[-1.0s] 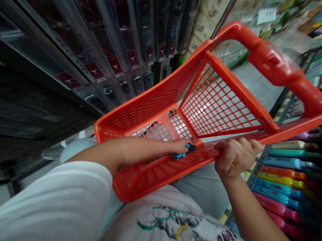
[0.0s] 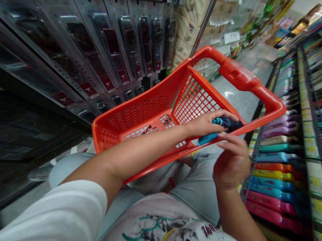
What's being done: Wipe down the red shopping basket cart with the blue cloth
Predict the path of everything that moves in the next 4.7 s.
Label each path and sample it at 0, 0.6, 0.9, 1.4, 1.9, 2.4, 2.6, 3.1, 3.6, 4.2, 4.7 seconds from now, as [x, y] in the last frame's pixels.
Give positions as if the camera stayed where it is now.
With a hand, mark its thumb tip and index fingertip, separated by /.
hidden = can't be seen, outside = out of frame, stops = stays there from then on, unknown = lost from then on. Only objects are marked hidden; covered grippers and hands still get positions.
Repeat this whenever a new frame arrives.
red shopping basket cart: [174, 120] [175, 118] [176, 120] [185, 118] [192, 118] [194, 115] [196, 115] [197, 118] [197, 117] [197, 118] [188, 119]
blue cloth: [220, 127] [225, 132] [196, 142] [138, 156] [155, 136] [166, 135] [152, 129] [160, 131] [171, 134] [175, 138] [167, 146]
left hand: [221, 133]/[234, 126] [238, 150]/[243, 145] [218, 164]/[221, 157] [136, 170]/[147, 157] [156, 153]/[166, 147] [168, 143]/[170, 136] [156, 133]/[156, 129] [161, 130]/[160, 126] [170, 133]/[166, 123] [174, 140]/[176, 129] [165, 144]/[166, 139]
right hand: [243, 157]/[220, 145] [275, 116]/[253, 126] [278, 114]/[257, 127] [286, 121]/[273, 139] [275, 127]/[277, 142] [261, 126]/[266, 137] [257, 129]/[258, 139] [237, 140]/[238, 146] [271, 159]/[267, 158] [251, 163]/[249, 175] [228, 168]/[229, 180]

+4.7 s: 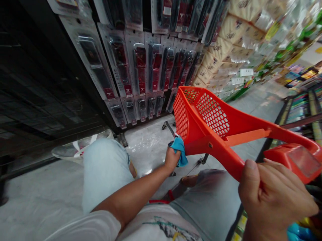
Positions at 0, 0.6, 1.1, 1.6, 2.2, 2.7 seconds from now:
red shopping basket cart: [209, 126] [203, 125] [202, 128] [214, 135] [222, 139] [240, 146]
blue cloth: [179, 150] [176, 152] [176, 155] [173, 149] [187, 163] [188, 150]
left hand: [177, 149]/[179, 144] [176, 153]/[174, 147] [175, 157]/[176, 148] [172, 153]/[171, 145] [183, 173]/[185, 161] [243, 162]/[237, 158]
right hand: [247, 164]/[247, 176] [239, 158]/[238, 172] [226, 152]/[225, 164] [199, 162]/[203, 145] [185, 170]/[188, 155] [190, 145]/[200, 139]

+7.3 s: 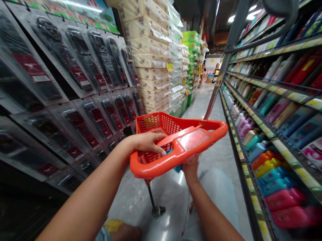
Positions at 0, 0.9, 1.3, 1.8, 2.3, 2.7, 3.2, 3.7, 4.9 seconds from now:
red shopping basket cart: [169, 137] [165, 137] [159, 144] [155, 154] [146, 153] [140, 163] [140, 158] [137, 156] [139, 152]
blue cloth: [177, 165] [220, 138] [223, 169] [209, 216] [168, 192] [158, 177] [152, 174] [162, 158] [183, 157]
left hand: [166, 155]/[168, 141] [167, 168]/[167, 157] [98, 175]/[116, 170] [145, 210]/[157, 194] [55, 211]/[84, 213] [80, 207]/[84, 197] [75, 186]/[80, 185] [88, 179]/[81, 175] [79, 181]/[79, 176]
right hand: [192, 149]/[196, 142] [219, 124]/[211, 121] [221, 149]/[206, 140] [216, 193]/[203, 190] [164, 190]/[156, 169] [152, 170]/[151, 159] [148, 171]/[148, 161] [161, 160]/[159, 151] [177, 156]/[181, 149]

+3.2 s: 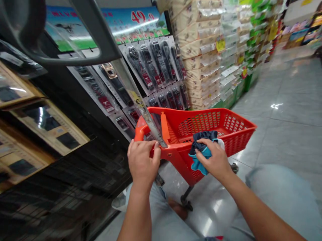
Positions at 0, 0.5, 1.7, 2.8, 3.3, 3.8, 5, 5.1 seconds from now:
blue cloth: [203, 151] [212, 141] [236, 145] [206, 166] [214, 194] [207, 188] [213, 194] [213, 189]
left hand: [157, 144]/[158, 145] [162, 143]/[157, 140] [157, 143]/[156, 140] [175, 163]/[175, 155] [199, 170]/[198, 173] [209, 165]/[209, 170] [196, 178]/[195, 179] [194, 176]/[193, 177]
right hand: [199, 148]/[199, 141] [211, 143]/[209, 135] [228, 143]/[233, 136] [208, 158]/[209, 153] [219, 185]/[214, 170] [217, 184]/[208, 170] [236, 188]/[229, 181] unknown

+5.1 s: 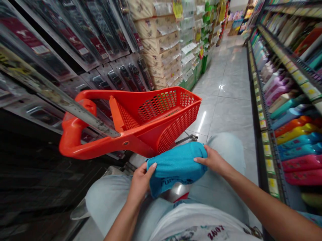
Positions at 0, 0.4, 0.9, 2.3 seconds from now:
blue cloth: [176, 169] [174, 172] [179, 176] [175, 165]
left hand: [158, 163]/[158, 164] [153, 165]/[155, 165] [156, 162]/[158, 160] [171, 160]/[173, 154]

